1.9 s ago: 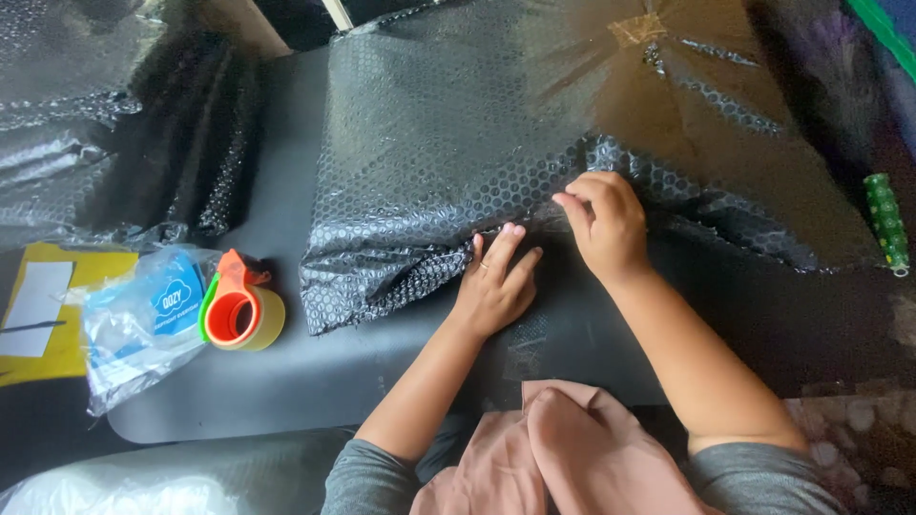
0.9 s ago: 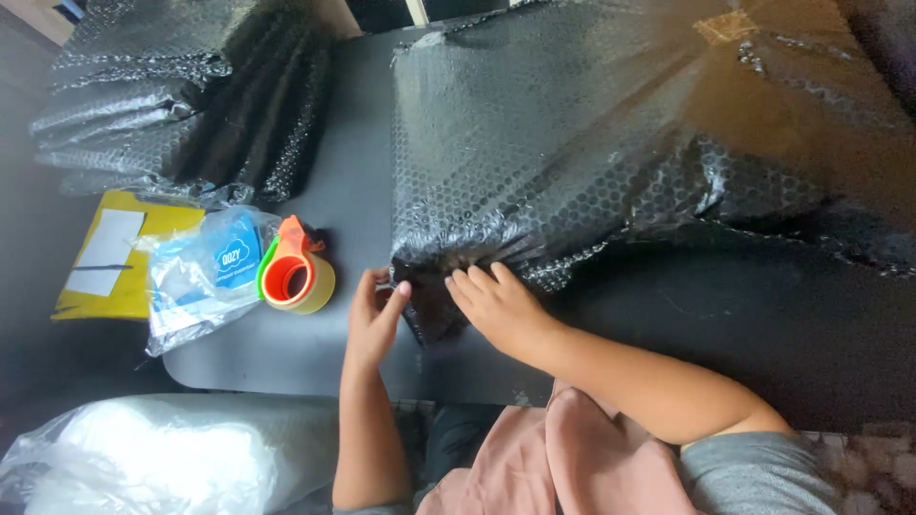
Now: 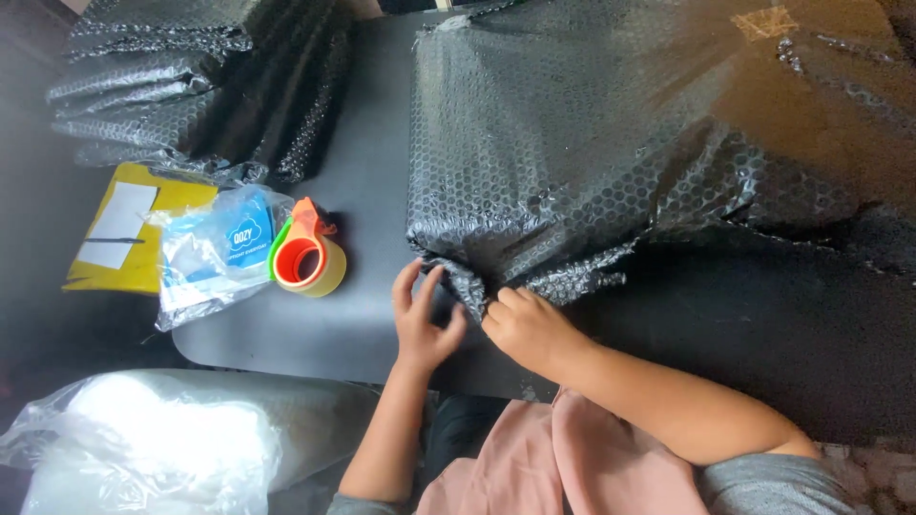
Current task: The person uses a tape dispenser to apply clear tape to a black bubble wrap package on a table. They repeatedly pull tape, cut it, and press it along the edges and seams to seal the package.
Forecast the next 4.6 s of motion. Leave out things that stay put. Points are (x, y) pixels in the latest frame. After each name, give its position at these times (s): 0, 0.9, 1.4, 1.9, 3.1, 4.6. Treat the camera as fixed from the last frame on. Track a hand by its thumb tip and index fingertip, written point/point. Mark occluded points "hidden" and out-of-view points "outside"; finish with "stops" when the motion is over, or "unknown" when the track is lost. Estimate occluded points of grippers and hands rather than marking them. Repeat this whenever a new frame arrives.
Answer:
black bubble wrap package: (651, 136) (657, 127) (660, 124) (665, 126) (666, 132) (653, 116)
strip of clear tape: hidden hidden hidden hidden outside (470, 218)
left hand: (460, 303)/(440, 265) (446, 246)/(425, 223) (437, 233)/(430, 223) stops
right hand: (491, 316)/(497, 327) (444, 233)/(455, 236) (521, 279)/(511, 256) unknown

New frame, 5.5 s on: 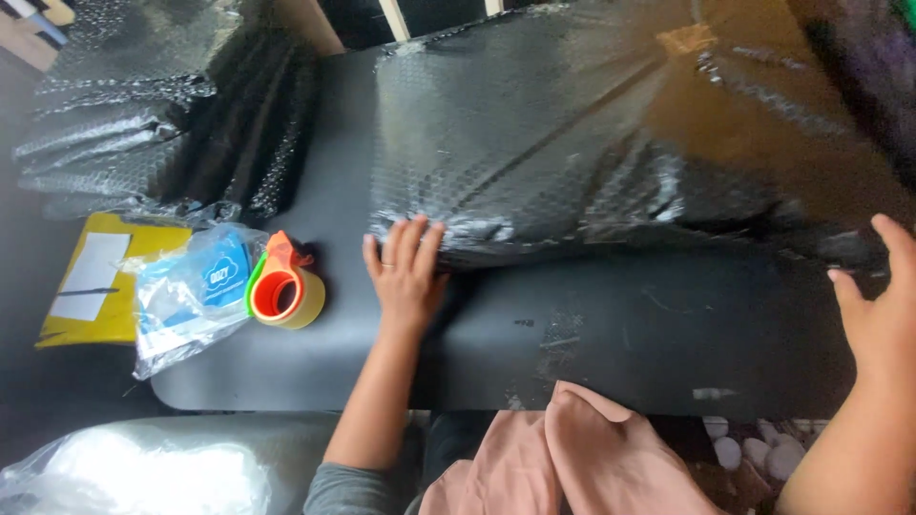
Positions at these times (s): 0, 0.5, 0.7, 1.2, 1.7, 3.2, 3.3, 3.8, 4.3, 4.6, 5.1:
black bubble wrap package: (601, 129) (542, 170) (547, 169) (545, 158) (565, 157) (566, 154) (563, 154) (560, 156) (558, 158) (556, 152) (551, 151)
left hand: (445, 269)/(435, 227) (477, 302)/(450, 233) (650, 366)/(660, 335) (638, 346)/(671, 331) (719, 427)/(679, 346) (683, 398)/(677, 393) (705, 391)/(706, 380) (732, 335)/(727, 329) (715, 369)/(726, 340) (701, 366)/(722, 326) (728, 344)/(756, 290)
right hand: (839, 278)/(873, 222) (781, 394)/(768, 357) (779, 414)/(770, 337) (719, 378)/(723, 335) (714, 357)/(712, 343) (686, 343)/(657, 319) (684, 354)/(661, 325) (683, 345)/(699, 312) (703, 312)/(722, 303) (887, 332)/outside (877, 423)/(883, 429)

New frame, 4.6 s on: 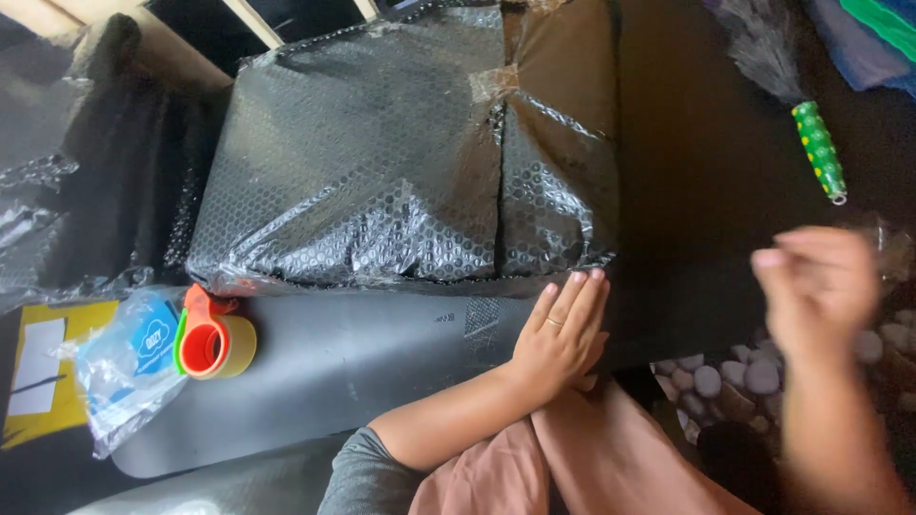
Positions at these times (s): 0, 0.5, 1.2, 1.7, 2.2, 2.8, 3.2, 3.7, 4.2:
strip of clear tape: hidden (777, 333) (708, 334) (566, 231) (581, 230) hidden hidden hidden hidden
left hand: (604, 326)/(608, 285) (632, 296)/(636, 242) (679, 320)/(662, 247) (702, 325)/(645, 279) (690, 320)/(652, 261) (587, 349)/(601, 318) (284, 286)/(257, 272) (253, 279)/(219, 260) (256, 290)/(223, 271)
right hand: (766, 253)/(791, 245) (798, 333)/(804, 337) (732, 340)/(737, 301) (562, 233)/(532, 224) (566, 244)/(567, 237) (591, 247)/(574, 232) (611, 237)/(598, 214) (620, 201)/(610, 177) (624, 210)/(635, 151)

